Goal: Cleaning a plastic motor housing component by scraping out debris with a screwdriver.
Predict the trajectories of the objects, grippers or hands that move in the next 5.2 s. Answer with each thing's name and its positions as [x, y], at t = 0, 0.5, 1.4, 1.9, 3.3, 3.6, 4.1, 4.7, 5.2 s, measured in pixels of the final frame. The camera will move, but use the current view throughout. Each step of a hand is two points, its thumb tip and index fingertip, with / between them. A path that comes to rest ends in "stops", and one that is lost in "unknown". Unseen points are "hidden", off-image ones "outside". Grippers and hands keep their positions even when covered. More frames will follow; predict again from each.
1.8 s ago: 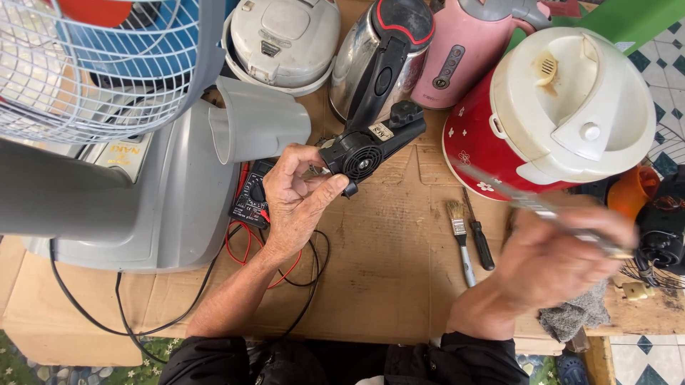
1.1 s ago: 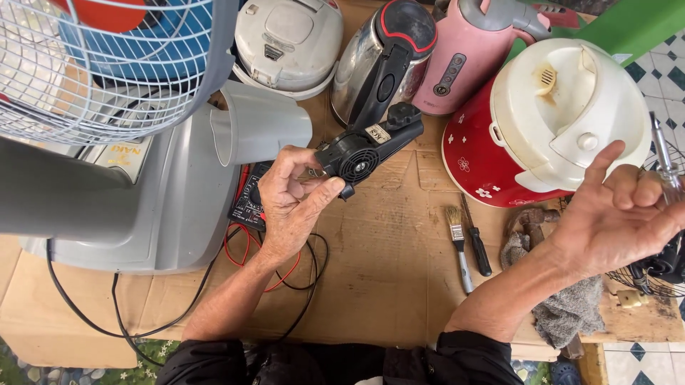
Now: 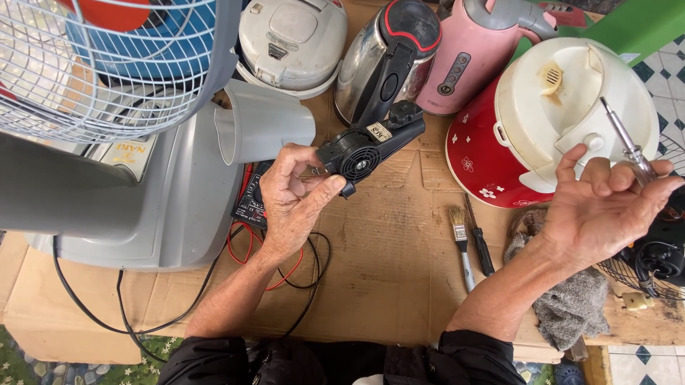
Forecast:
black plastic motor housing: [371, 147] [373, 145] [372, 149] [374, 151] [374, 150] [379, 153] [379, 153] [381, 157] [386, 149]
clear-handled tester screwdriver: [634, 153] [629, 148] [646, 235] [537, 217] [585, 194] [591, 193] [599, 190] [587, 193] [538, 224]
left hand: [340, 180]/[322, 167] [341, 179]/[324, 164] [342, 182]/[326, 167] [342, 182]/[322, 168] [337, 180]/[325, 161] [341, 182]/[331, 161] [342, 184]/[331, 160] [346, 186]/[333, 164] [350, 177]/[340, 156]
right hand: [674, 185]/[660, 170] [669, 180]/[656, 167] outside [633, 184]/[623, 144] [566, 180]/[593, 161] [581, 166]/[613, 156] [579, 174]/[600, 157] [574, 174]/[601, 155] [633, 284]/[636, 289]

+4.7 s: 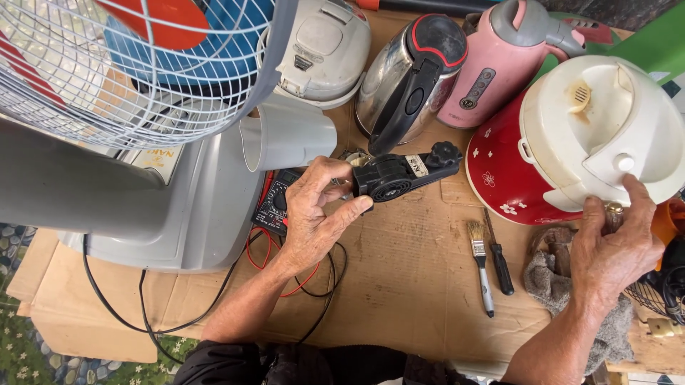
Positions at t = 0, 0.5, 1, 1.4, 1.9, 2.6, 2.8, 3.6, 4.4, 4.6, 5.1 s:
black plastic motor housing: [406, 173] [411, 166] [418, 161] [416, 165] [439, 169] [443, 178] [445, 178] [442, 174] [436, 163] [446, 171] [452, 173]
clear-handled tester screwdriver: [612, 216] [562, 247] [484, 294] [471, 281] [455, 269] [516, 243] [529, 243] [427, 285] [532, 298] [574, 303] [533, 267]
left hand: [369, 200]/[357, 178] [374, 192]/[365, 170] [378, 190]/[369, 166] [376, 195]/[367, 170] [403, 196]/[393, 168] [400, 204]/[391, 175] [400, 204]/[389, 175] [397, 202]/[385, 172] [396, 192]/[383, 166] [408, 201]/[397, 174] [407, 201]/[395, 176]
right hand: [599, 196]/[629, 179] [659, 312]/[662, 318] [507, 336]/[562, 344] [445, 352]/[433, 342] [442, 266]/[446, 237] [503, 239]/[529, 219] [516, 237]/[540, 219] [405, 300]/[405, 260] unknown

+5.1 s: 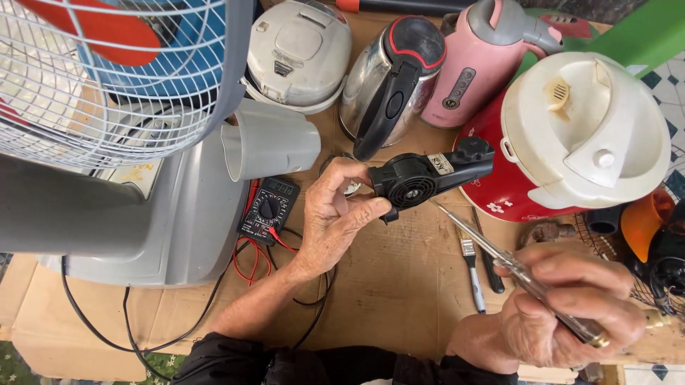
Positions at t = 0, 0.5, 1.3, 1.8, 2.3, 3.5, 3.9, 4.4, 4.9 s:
black plastic motor housing: [430, 175] [426, 170] [414, 164] [414, 159] [394, 140] [395, 139] [388, 129] [388, 131] [388, 135]
clear-handled tester screwdriver: [514, 268] [466, 246] [467, 241] [458, 243] [447, 217] [446, 209] [436, 209] stops
left hand: [386, 205]/[373, 181] [381, 201]/[365, 182] [374, 195]/[358, 178] [373, 193]/[355, 176] [369, 178]/[351, 160] [364, 175]/[343, 158] [364, 174]/[341, 157] [363, 175]/[343, 158] [364, 177]/[343, 162]
right hand: [518, 303]/[555, 292] [463, 272]/[488, 255] [461, 266]/[491, 258] [452, 260]/[489, 256] [440, 228]/[463, 210] [448, 218]/[461, 202] [442, 215]/[452, 209] [439, 212]/[447, 206] [442, 220]/[449, 211]

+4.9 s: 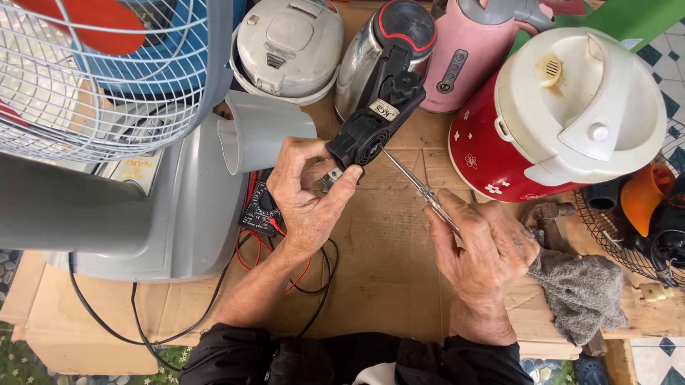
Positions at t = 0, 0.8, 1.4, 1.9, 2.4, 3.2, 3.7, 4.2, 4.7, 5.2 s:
clear-handled tester screwdriver: [428, 196] [419, 194] [413, 206] [414, 198] [428, 206] [417, 193] [424, 197] [424, 196] [426, 193] [421, 195]
left hand: [354, 164]/[333, 150] [342, 163]/[324, 148] [346, 164]/[326, 149] [349, 158]/[330, 144] [340, 154]/[322, 140] [349, 159]/[327, 144] [350, 161]/[329, 144] [352, 160]/[331, 143] [355, 161]/[335, 145] [354, 162]/[334, 148]
right hand: [432, 202]/[439, 192] [424, 202]/[432, 192] [419, 210]/[428, 203] [416, 204]/[427, 194] [428, 219]/[443, 204] [415, 198]/[429, 191] [428, 205]/[442, 198] [426, 198]/[440, 194] [431, 198]/[439, 191] [419, 197]/[434, 194]

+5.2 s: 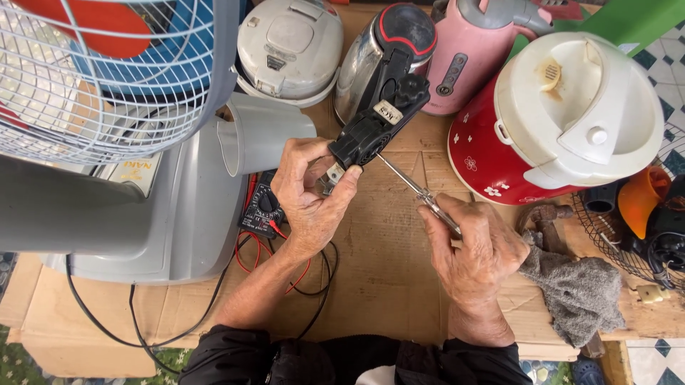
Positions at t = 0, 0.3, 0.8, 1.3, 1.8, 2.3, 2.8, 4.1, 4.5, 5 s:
black plastic motor housing: [379, 123] [378, 119] [384, 125] [389, 132] [389, 131] [386, 128] [385, 127] [400, 135] stops
clear-handled tester screwdriver: [424, 196] [423, 193] [540, 179] [497, 179] [444, 197] [445, 197] [573, 224] [462, 233] [445, 217] [443, 215]
right hand: [422, 198]/[437, 195] [421, 200]/[438, 196] [528, 200]/[559, 192] [498, 196]/[523, 192] [445, 207]/[462, 198] [453, 207]/[472, 198] [578, 251]/[599, 244] [448, 253]/[474, 243] [433, 236]/[457, 227] [430, 235]/[453, 224]

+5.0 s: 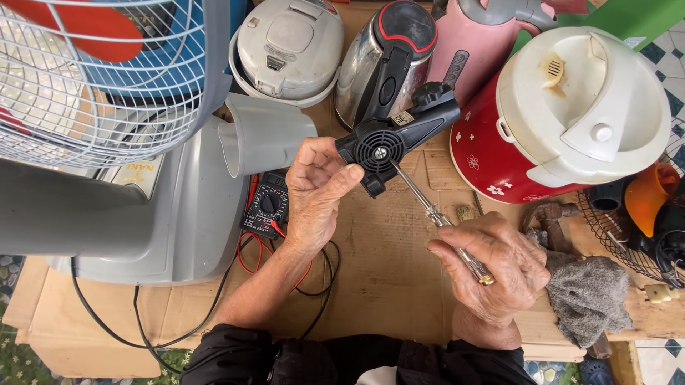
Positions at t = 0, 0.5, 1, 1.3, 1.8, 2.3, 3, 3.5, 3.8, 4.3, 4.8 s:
black plastic motor housing: [397, 134] [399, 137] [402, 142] [389, 134] [386, 131] [379, 123] [369, 118] [383, 131] [384, 132] [393, 142] [394, 143]
clear-handled tester screwdriver: [439, 218] [441, 218] [434, 214] [428, 206] [410, 209] [414, 199] [417, 201] [427, 204] [428, 207] [443, 218] [536, 189]
left hand: [357, 169]/[341, 155] [362, 171]/[345, 160] [372, 176]/[353, 162] [365, 167]/[345, 151] [356, 164]/[335, 148] [354, 165]/[331, 150] [348, 168]/[322, 152] [357, 170]/[334, 152] [356, 172]/[335, 151] [358, 176]/[340, 162] [360, 180]/[340, 163]
right hand: [426, 239]/[449, 227] [430, 240]/[455, 230] [422, 231]/[445, 221] [423, 215]/[438, 209] [402, 222]/[411, 218] [412, 211]/[416, 204] [418, 211]/[430, 199] [426, 214]/[438, 203] [430, 209]/[439, 205] [448, 224]/[477, 216] [544, 188]/[558, 190]

